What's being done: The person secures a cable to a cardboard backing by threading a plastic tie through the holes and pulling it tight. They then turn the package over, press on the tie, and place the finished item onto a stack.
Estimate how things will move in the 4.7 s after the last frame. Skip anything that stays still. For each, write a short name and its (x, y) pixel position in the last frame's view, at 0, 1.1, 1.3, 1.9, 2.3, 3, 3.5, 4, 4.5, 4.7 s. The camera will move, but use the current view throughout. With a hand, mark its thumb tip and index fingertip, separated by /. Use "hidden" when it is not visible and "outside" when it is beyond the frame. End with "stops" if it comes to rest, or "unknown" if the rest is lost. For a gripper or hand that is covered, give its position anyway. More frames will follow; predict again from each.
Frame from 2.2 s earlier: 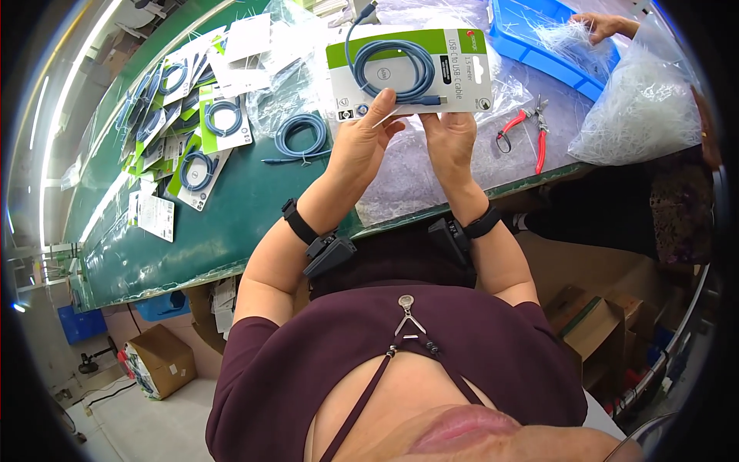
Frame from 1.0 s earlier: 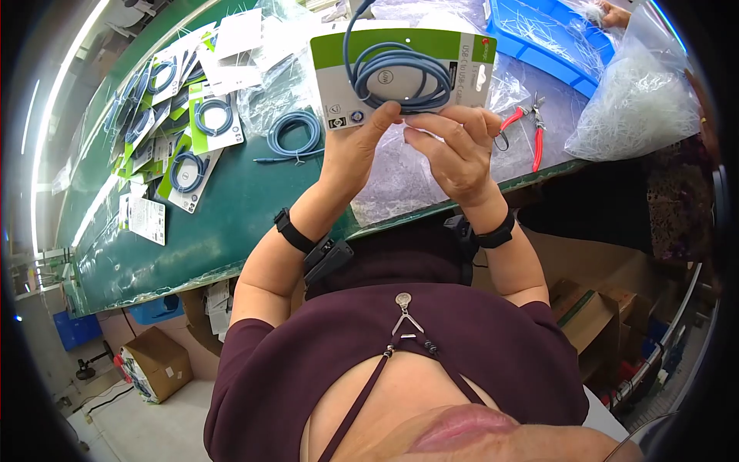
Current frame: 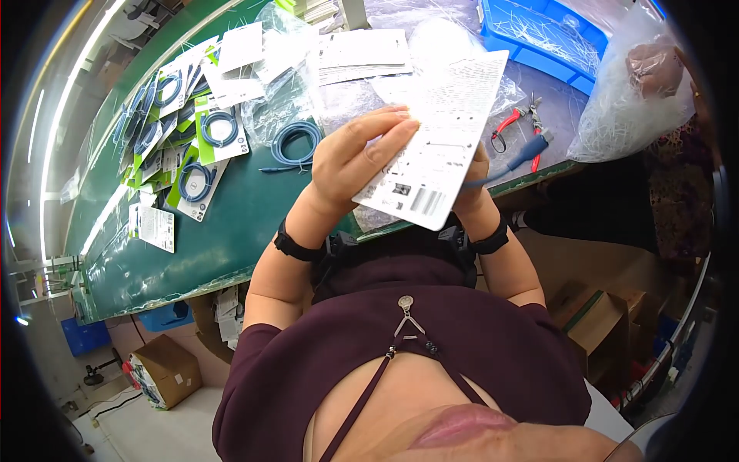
green and white cardboard backing card: (436, 139) (451, 152) (447, 152) (450, 163) (456, 167) (387, 85) (378, 87) stops
coiled blue USB cable: (508, 165) (521, 216) (523, 215) (520, 235) (519, 236) (395, 104) (381, 94) stops
white plastic zip tie: hidden hidden hidden hidden hidden (407, 149) (399, 115) (395, 109) stops
left hand: (405, 145)/(412, 118) (408, 152)/(426, 137) (404, 149)/(419, 131) (401, 160)/(413, 143) (403, 163)/(417, 148) (384, 118)/(378, 103) (382, 115)/(374, 96) (380, 112)/(371, 95) (382, 113)/(376, 103) (381, 113)/(375, 104)
right hand: (413, 153)/(418, 138) (450, 143)/(407, 122) (438, 132)/(396, 111) (443, 192)/(421, 183) (421, 191)/(403, 182) (409, 159)/(419, 137) (410, 107)/(416, 100) (413, 117)/(407, 106) stops

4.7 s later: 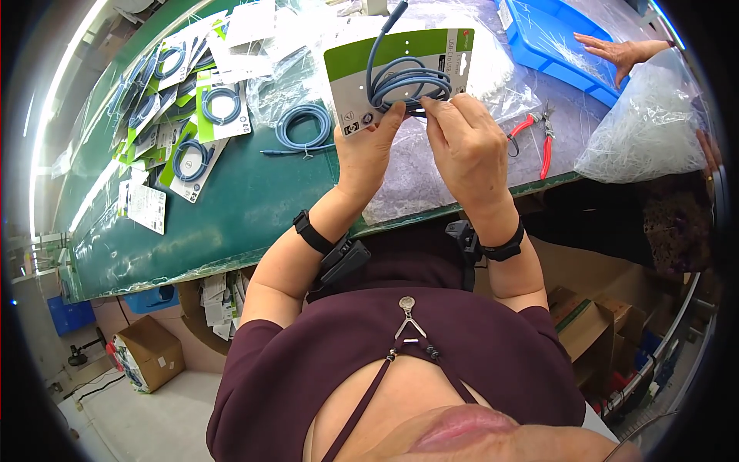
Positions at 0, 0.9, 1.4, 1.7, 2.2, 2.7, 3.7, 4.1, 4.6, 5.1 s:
green and white cardboard backing card: (398, 76) (404, 80) (404, 80) (399, 79) (422, 92) (416, 88) (418, 95) (409, 122) (405, 103) (401, 105)
coiled blue USB cable: (409, 88) (415, 92) (414, 91) (410, 85) (410, 94) (406, 93) (418, 98) (410, 132) (406, 117) (409, 115)
white plastic zip tie: (417, 100) (419, 99) (421, 95) (420, 109) (417, 130) (411, 122) (436, 115) (435, 135) (434, 118) (432, 101)
left hand: (401, 104)/(395, 94) (403, 108)/(398, 103) (406, 110)/(398, 111) (402, 107)/(395, 102) (400, 120)/(411, 110) (393, 117)/(401, 101) (345, 102)/(363, 94) (377, 114)/(385, 122) (394, 128)/(399, 126) (389, 122)/(391, 109)
right hand: (433, 114)/(430, 102) (435, 113)/(432, 102) (432, 111)/(432, 100) (425, 107)/(425, 98) (436, 124)/(433, 103) (439, 119)/(435, 106) (464, 96)/(445, 101) (446, 108)/(438, 103) (409, 141)/(411, 91) (411, 141)/(418, 106)

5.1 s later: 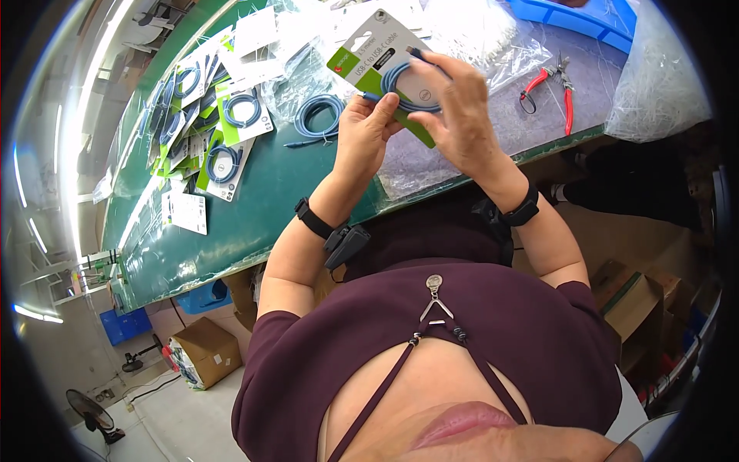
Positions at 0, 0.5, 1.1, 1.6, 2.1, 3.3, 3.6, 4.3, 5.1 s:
green and white cardboard backing card: (401, 79) (409, 77) (363, 101) (344, 97) (364, 99) (359, 43) (355, 44) (428, 48) (394, 68)
coiled blue USB cable: (411, 87) (425, 77) (380, 97) (349, 94) (372, 94) hidden hidden (420, 50) (416, 59)
white plastic zip tie: (432, 70) (426, 53) (375, 73) (337, 74) (361, 72) hidden hidden (403, 24) (406, 33)
white plastic zip tie: hidden hidden hidden (459, 100) (475, 113) (404, 90) (399, 92) (403, 89) (415, 104)
left hand: (394, 98)/(395, 85) (405, 101)/(413, 95) (358, 126)/(356, 108) (323, 120)/(323, 105) (340, 121)/(342, 106) (347, 80)/(364, 75) (343, 82)/(359, 75) (384, 82)/(411, 79) (396, 93)/(393, 76)
right hand: (418, 112)/(412, 75) (432, 103)/(427, 96) (393, 122)/(386, 115) (471, 82)/(470, 76) (472, 104)/(484, 103) (453, 97)/(451, 92) (449, 100)/(446, 93) (439, 90)/(440, 77) (481, 76)/(493, 52)

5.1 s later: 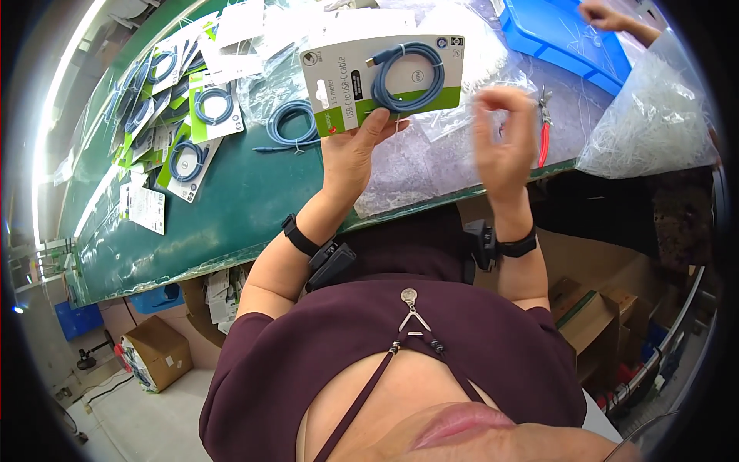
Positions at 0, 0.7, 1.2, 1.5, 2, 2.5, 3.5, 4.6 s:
green and white cardboard backing card: (383, 83) (387, 84) (389, 79) (431, 148) (452, 166) (451, 164) (380, 75) (439, 151)
white plastic zip tie: (403, 50) (392, 52) (408, 53) (435, 66) (484, 95) (484, 91) (405, 41) (451, 93)
white plastic zip tie: (398, 122) (388, 132) (407, 117) hidden hidden hidden (412, 99) hidden
left hand: (382, 110)/(381, 91) (374, 108)/(378, 98) (384, 114)/(385, 95) (402, 140)/(408, 113) (417, 149)/(431, 123) (420, 148)/(434, 123) (372, 104)/(362, 78) (404, 147)/(405, 120)
right hand: (472, 105)/(489, 84) (424, 109)/(430, 90) (417, 134)/(409, 128) (421, 139)/(419, 128) (420, 154)/(426, 128) (418, 153)/(425, 131) (440, 118)/(435, 105) (433, 138)/(441, 118)

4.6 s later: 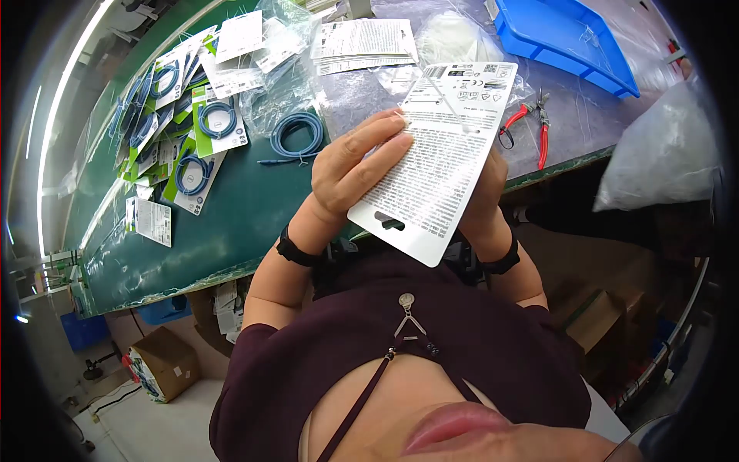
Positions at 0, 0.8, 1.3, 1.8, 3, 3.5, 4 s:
green and white cardboard backing card: (439, 162) (415, 108) (398, 96) (404, 103) (381, 73) (386, 74) (400, 74)
coiled blue USB cable: hidden (419, 105) (411, 99) (408, 100) (391, 77) (404, 83) (405, 85)
white plastic zip tie: (448, 104) (407, 70) (410, 71) (407, 70) (404, 57) (420, 63) hidden
white plastic zip tie: hidden (405, 148) (405, 127) (395, 129) (371, 98) (383, 97) hidden
left hand: (404, 159)/(404, 134) (373, 134)/(390, 122) (374, 123)/(381, 111) (365, 118)/(381, 110) (401, 97)/(410, 83) (401, 98)/(401, 80) (414, 103)/(404, 84)
right hand: (432, 149)/(439, 129) (421, 135)/(431, 97) (483, 100)/(474, 83) (488, 88)/(452, 77) (430, 78)/(452, 57) (425, 79)/(439, 67) (405, 101)/(407, 99)

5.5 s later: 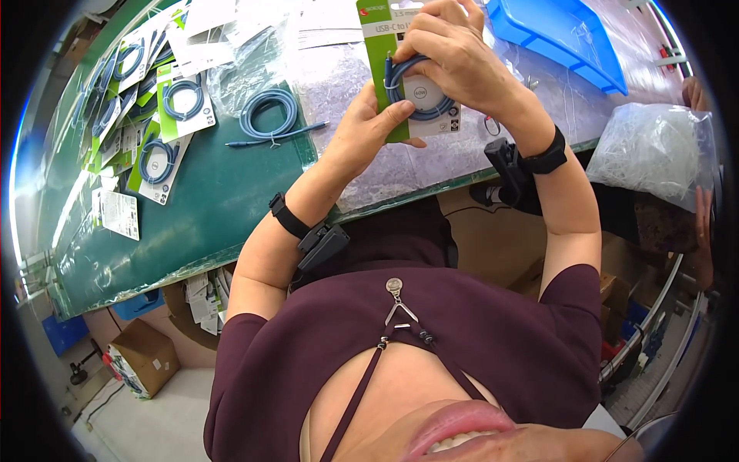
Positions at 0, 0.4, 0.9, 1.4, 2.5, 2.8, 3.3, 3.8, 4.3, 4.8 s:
green and white cardboard backing card: (411, 69) (414, 75) (370, 51) (361, 48) (203, 93) (226, 94) (251, 94) (310, 80) (311, 71) (321, 63)
coiled blue USB cable: (420, 88) (417, 93) (386, 62) (379, 65) (198, 95) (223, 95) (248, 89) (301, 64) (308, 61) (316, 59)
white plastic zip tie: hidden hidden (412, 45) (407, 52) (191, 72) (221, 69) hidden hidden hidden hidden
white plastic zip tie: (393, 88) (395, 91) (353, 72) (349, 79) (189, 115) (209, 115) (246, 94) (301, 71) (308, 82) (315, 93)
white plastic zip tie: hidden hidden hidden hidden (436, 93) (434, 102) (424, 80) (340, 94) stops
left hand: (411, 101)/(410, 80) (414, 103)/(412, 81) (381, 80)/(373, 59) (377, 79)/(375, 61) (200, 116)/(210, 99) (222, 110)/(233, 92) (245, 108)/(258, 92) (287, 84)/(316, 80) (294, 88)/(319, 85) (300, 85)/(336, 76)
right hand: (414, 61)/(410, 55) (412, 88)/(406, 67) (454, 46)/(472, 26) (397, 76)/(403, 57) (446, 75)/(443, 64) (427, 72)/(431, 62) (418, 73)/(412, 70) (367, 99)/(365, 90) (367, 90)/(368, 86) (366, 91)/(365, 87)

